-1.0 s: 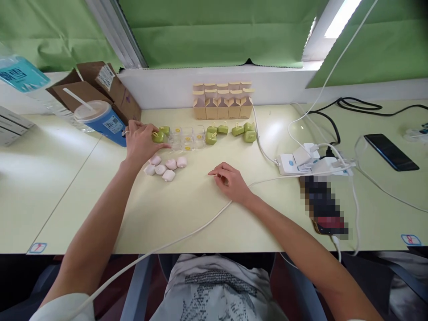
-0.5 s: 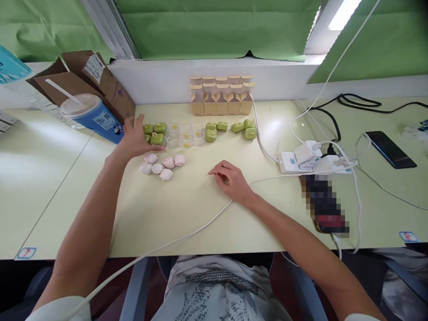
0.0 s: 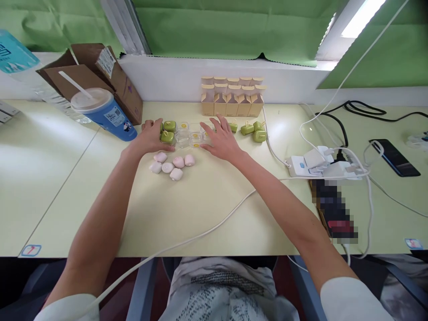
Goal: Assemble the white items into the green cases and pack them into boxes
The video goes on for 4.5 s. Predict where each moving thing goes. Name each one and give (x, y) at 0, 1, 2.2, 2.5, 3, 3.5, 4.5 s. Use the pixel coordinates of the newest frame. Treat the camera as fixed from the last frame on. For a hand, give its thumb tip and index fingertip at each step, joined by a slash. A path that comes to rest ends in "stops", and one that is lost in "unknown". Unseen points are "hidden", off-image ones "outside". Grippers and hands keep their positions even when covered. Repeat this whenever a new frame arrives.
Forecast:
green case lid with loop: (225, 137) (229, 140) (238, 169) (238, 169) (237, 174) (234, 172) (232, 179)
white egg-shaped item: (189, 160) (189, 160) (224, 172) (223, 172) (223, 175) (222, 175) (226, 183)
left hand: (172, 151)/(160, 120) (191, 142)/(184, 115) (225, 179)/(227, 165) (226, 180)/(220, 169) (229, 184)/(219, 171) (231, 193)/(214, 169) (233, 189)/(233, 177)
right hand: (200, 146)/(199, 124) (228, 145)/(225, 134) (232, 179)/(230, 161) (230, 180)/(229, 162) (228, 184)/(225, 166) (227, 184)/(219, 163) (234, 187)/(229, 172)

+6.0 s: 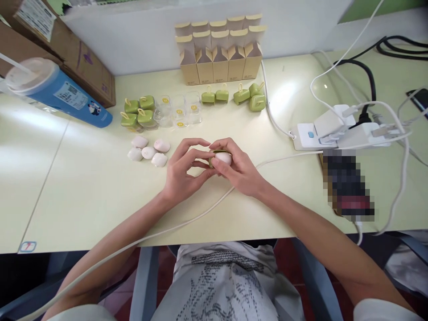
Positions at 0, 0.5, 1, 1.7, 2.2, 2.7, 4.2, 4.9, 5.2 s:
green case lid with loop: (215, 156) (214, 156) (215, 155) (214, 153) (207, 158) (205, 158) (210, 155) (223, 165) (211, 158)
white egg-shaped item: (223, 159) (215, 163) (211, 168) (214, 165) (214, 165) (210, 163) (217, 158) (216, 162) (219, 159)
left hand: (220, 170)/(214, 158) (210, 161)/(204, 163) (208, 162)/(197, 168) (210, 167)/(201, 164) (209, 163)/(199, 169) (202, 161)/(195, 168) (212, 162)/(209, 155) (212, 162)/(210, 157) (220, 175)/(215, 148)
right hand: (210, 161)/(209, 152) (211, 169)/(201, 157) (209, 171)/(200, 165) (208, 177)/(201, 158) (208, 178)/(202, 159) (204, 172)/(200, 159) (211, 166)/(211, 152) (213, 163)/(211, 157) (211, 163)/(214, 154)

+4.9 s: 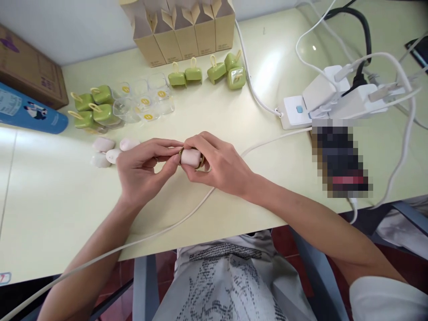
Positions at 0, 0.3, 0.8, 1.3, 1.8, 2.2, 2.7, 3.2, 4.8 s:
green case lid with loop: (199, 160) (182, 154) (179, 170) (181, 176) (173, 164) (176, 144) (190, 137) (199, 128) (198, 132)
white egg-shaped item: (191, 158) (192, 154) (190, 167) (191, 172) (184, 163) (186, 142) (191, 137) (201, 127) (200, 130)
left hand: (184, 159)/(182, 154) (197, 173)/(186, 142) (197, 183)/(182, 165) (200, 185)/(177, 177) (186, 188)/(160, 151) (182, 155)/(170, 148) (178, 149)/(179, 157) (137, 119)/(121, 112) (124, 87)/(125, 97)
right hand: (187, 160)/(184, 153) (181, 161)/(186, 149) (181, 174)/(182, 168) (185, 176)/(184, 173) (173, 182)/(174, 153) (183, 150)/(180, 132) (190, 137)/(190, 124) (200, 119)/(199, 116) (203, 118)/(196, 118)

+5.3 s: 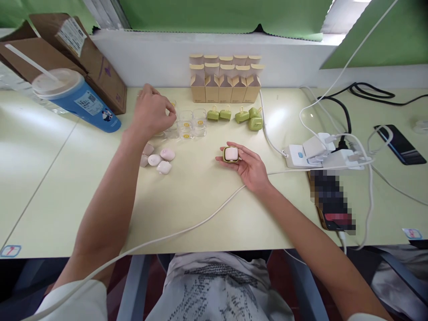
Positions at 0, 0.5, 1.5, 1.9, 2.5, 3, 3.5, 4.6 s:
green case lid with loop: (230, 155) (237, 150) (233, 154) (220, 161) (216, 165) (205, 149) (153, 89) (169, 116)
white egg-shaped item: (231, 153) (239, 148) (225, 158) (213, 165) (209, 167) (199, 154) (154, 102) hidden
clear case with yellow sticker: (172, 110) (203, 132) (211, 171) (210, 170) (208, 170) (197, 158) (149, 101) (169, 123)
left hand: (169, 115)/(173, 112) (200, 137)/(211, 129) (219, 179)/(215, 155) (217, 178)/(218, 152) (217, 177)/(218, 154) (205, 166)/(204, 139) (152, 131)/(135, 83) (137, 96)/(145, 98)
right hand: (239, 145)/(228, 145) (245, 143)/(237, 137) (235, 153)/(230, 143) (222, 166)/(219, 153) (222, 164)/(215, 155) (203, 158)/(198, 140) (145, 98)/(147, 88) (174, 95)/(175, 101)

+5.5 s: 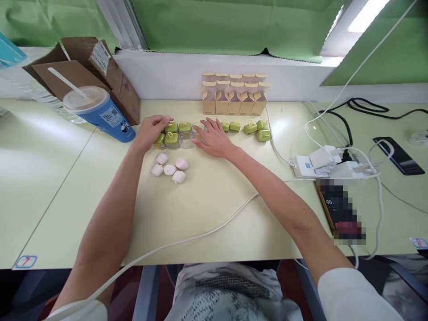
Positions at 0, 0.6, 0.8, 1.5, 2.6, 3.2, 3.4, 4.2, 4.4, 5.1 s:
green case lid with loop: (225, 127) (225, 127) (225, 127) (223, 126) (248, 131) (249, 166) (245, 171) (215, 163) (218, 166) (223, 172)
white egg-shaped item: (182, 164) (182, 164) (182, 164) (182, 164) (226, 153) (230, 176) (227, 171) (228, 172) (235, 173) (252, 158)
right hand: (192, 140)/(192, 127) (188, 146)/(191, 125) (189, 145)/(192, 122) (226, 128)/(222, 113) (235, 136)/(237, 119) (240, 174)/(244, 156) (238, 179)/(239, 164) (234, 182)/(222, 169) (234, 178)/(233, 168) (260, 156)/(247, 152)

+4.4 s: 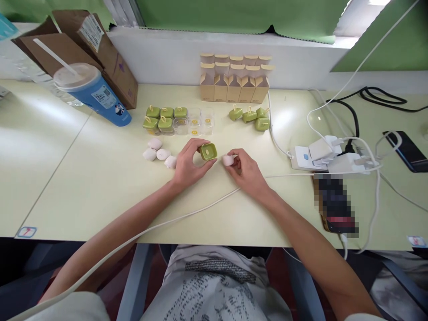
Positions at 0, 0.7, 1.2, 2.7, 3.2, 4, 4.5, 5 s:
green case lid with loop: (208, 152) (213, 157) (215, 161) (216, 167) (219, 165) (224, 158) (221, 165) (226, 163)
white egg-shaped item: (228, 160) (246, 145) (226, 161) (227, 167) (227, 170) (225, 168) (223, 172) (221, 175)
left hand: (214, 157)/(209, 144) (218, 165)/(219, 144) (222, 171)/(222, 152) (223, 176)/(226, 151) (223, 176)/(225, 156) (223, 170)/(219, 164) (222, 171)/(218, 168) (222, 170)/(215, 173)
right hand: (226, 165)/(226, 156) (252, 142)/(241, 140) (227, 167)/(225, 152) (225, 173)/(225, 161) (221, 182)/(222, 159) (223, 174)/(218, 163) (219, 178)/(214, 165) (219, 179)/(213, 169)

